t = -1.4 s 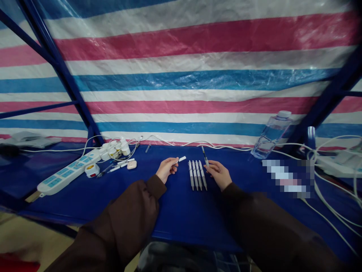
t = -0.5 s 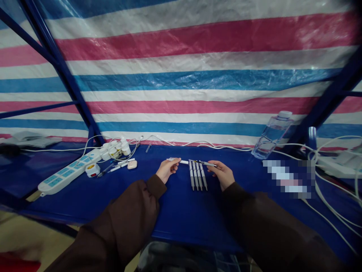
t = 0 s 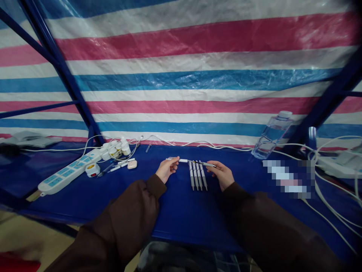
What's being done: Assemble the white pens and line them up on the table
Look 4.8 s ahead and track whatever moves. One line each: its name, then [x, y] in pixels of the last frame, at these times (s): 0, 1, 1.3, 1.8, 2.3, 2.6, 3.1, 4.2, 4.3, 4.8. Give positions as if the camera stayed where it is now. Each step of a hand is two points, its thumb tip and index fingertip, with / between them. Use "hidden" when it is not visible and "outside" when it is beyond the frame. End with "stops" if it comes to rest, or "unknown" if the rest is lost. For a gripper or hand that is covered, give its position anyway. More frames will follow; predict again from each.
pen tip section with refill: [206, 164] [203, 166] [202, 167] [202, 168] [202, 168] [201, 167] [201, 166] [199, 168] [198, 167] [185, 172]
left hand: [180, 158]/[179, 161] [186, 165]/[186, 165] [186, 165]/[186, 165] [186, 165]/[186, 164] [186, 165]/[186, 165] [186, 164]/[186, 164] [185, 164]/[185, 164] [185, 163]/[185, 162] [183, 161]/[184, 160] [177, 155]/[170, 150]
right hand: [207, 165]/[207, 163] [202, 167]/[201, 165] [201, 168]/[200, 167] [205, 164]/[205, 172] [206, 160]/[210, 174] [206, 164]/[210, 170] [206, 163]/[209, 170] [203, 163]/[210, 175] stops

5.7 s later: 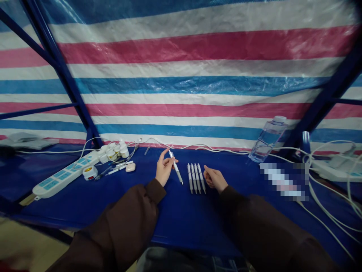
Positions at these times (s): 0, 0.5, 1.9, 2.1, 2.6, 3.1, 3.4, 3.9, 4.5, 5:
white pen barrel: [174, 161] [173, 162] [183, 172] stops
pen tip section with refill: [180, 178] [179, 179] [183, 185] [184, 185] stops
left hand: [175, 157]/[170, 149] [176, 157]/[172, 151] [185, 166]/[186, 165] [184, 167]/[187, 163] [186, 167]/[187, 164] [179, 166]/[177, 166] [179, 169]/[176, 174] [179, 169]/[177, 173] [183, 167]/[181, 167] [189, 172]/[191, 165]

